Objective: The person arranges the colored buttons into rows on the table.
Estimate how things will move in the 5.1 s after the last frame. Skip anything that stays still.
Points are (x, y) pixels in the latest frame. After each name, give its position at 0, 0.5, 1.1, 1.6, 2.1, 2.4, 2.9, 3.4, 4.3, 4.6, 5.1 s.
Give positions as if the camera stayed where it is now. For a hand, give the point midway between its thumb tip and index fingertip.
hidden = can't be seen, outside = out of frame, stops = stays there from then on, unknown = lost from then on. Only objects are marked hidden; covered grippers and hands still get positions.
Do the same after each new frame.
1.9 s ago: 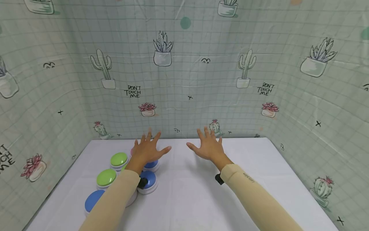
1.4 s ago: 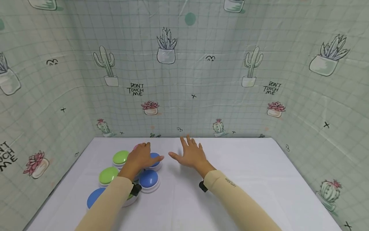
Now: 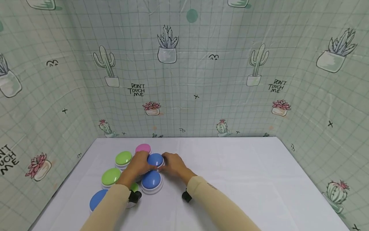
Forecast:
blue push button with white base: (156, 160) (155, 160) (156, 161) (163, 159) (174, 156) (181, 155) (189, 153) stops
left hand: (156, 163) (155, 163) (156, 162) (162, 159) (173, 156) (179, 155) (187, 153) (188, 153) (188, 154) (189, 155) (176, 163)
right hand: (162, 162) (162, 162) (162, 160) (168, 158) (180, 156) (186, 155) (194, 153) (196, 153) (197, 153) (196, 153) (186, 149)

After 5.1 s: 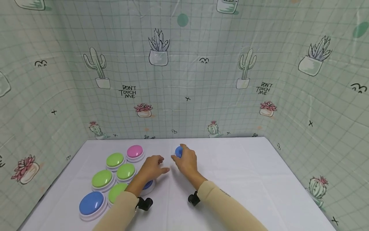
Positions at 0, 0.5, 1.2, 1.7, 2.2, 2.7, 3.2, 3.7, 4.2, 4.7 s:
blue push button with white base: (147, 185) (145, 179) (144, 181) (145, 182) (151, 179) (165, 174) (180, 171) (188, 170) (199, 165) (203, 158)
left hand: (168, 163) (152, 175) (144, 182) (144, 182) (150, 180) (163, 174) (177, 171) (186, 171) (194, 168) (198, 164)
right hand: (177, 150) (155, 174) (150, 181) (149, 181) (155, 179) (170, 174) (184, 171) (192, 169) (203, 164) (207, 158)

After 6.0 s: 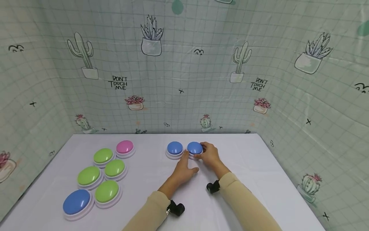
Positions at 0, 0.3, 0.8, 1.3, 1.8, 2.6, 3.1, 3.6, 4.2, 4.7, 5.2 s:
green push button with white base: (107, 192) (107, 192) (107, 192) (107, 192) (107, 192) (107, 192) (110, 192) (133, 181) (162, 169) (180, 165) (196, 163)
left hand: (194, 158) (195, 158) (188, 162) (157, 167) (122, 174) (107, 192) (110, 193) (132, 182) (160, 169) (176, 166) (191, 164)
right hand: (199, 149) (200, 149) (195, 146) (162, 155) (128, 179) (115, 190) (117, 190) (139, 180) (167, 168) (184, 165) (199, 163)

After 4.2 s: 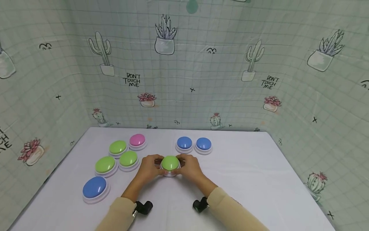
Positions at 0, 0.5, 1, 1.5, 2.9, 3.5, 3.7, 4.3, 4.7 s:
green push button with white base: (170, 164) (187, 162) (203, 161) (211, 161) (224, 146) stops
left hand: (168, 164) (183, 162) (199, 162) (206, 162) (222, 153) (222, 157) (222, 157) (221, 158) (217, 164)
right hand: (175, 164) (191, 162) (207, 161) (215, 161) (228, 147) stops

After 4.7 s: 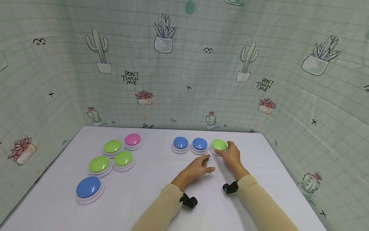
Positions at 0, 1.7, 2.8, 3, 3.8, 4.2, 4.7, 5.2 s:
blue push button with white base: (89, 189) hidden (134, 179) (144, 175) (187, 165) (204, 164) (218, 162) (230, 160)
right hand: (223, 145) (127, 178) (141, 177) (150, 174) (191, 165) (208, 165) (221, 163) (233, 161)

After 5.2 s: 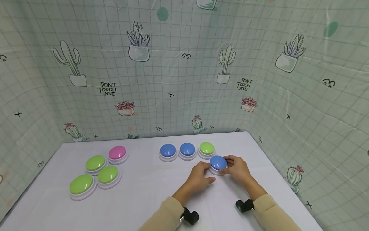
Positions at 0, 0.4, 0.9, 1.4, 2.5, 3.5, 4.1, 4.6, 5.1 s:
blue push button with white base: (218, 164) (225, 156) (226, 149) (225, 146) stops
green push button with white base: (108, 175) (108, 175) (108, 175) (108, 175) (108, 175) (108, 175) (113, 174) (115, 178) (123, 179)
left hand: (214, 170) (220, 164) (221, 160) (221, 155) (222, 160) (123, 164) (113, 173) (117, 178) (123, 179)
right hand: (222, 164) (228, 157) (230, 150) (229, 147) (229, 144) (144, 168) (128, 174) (127, 176) (130, 177)

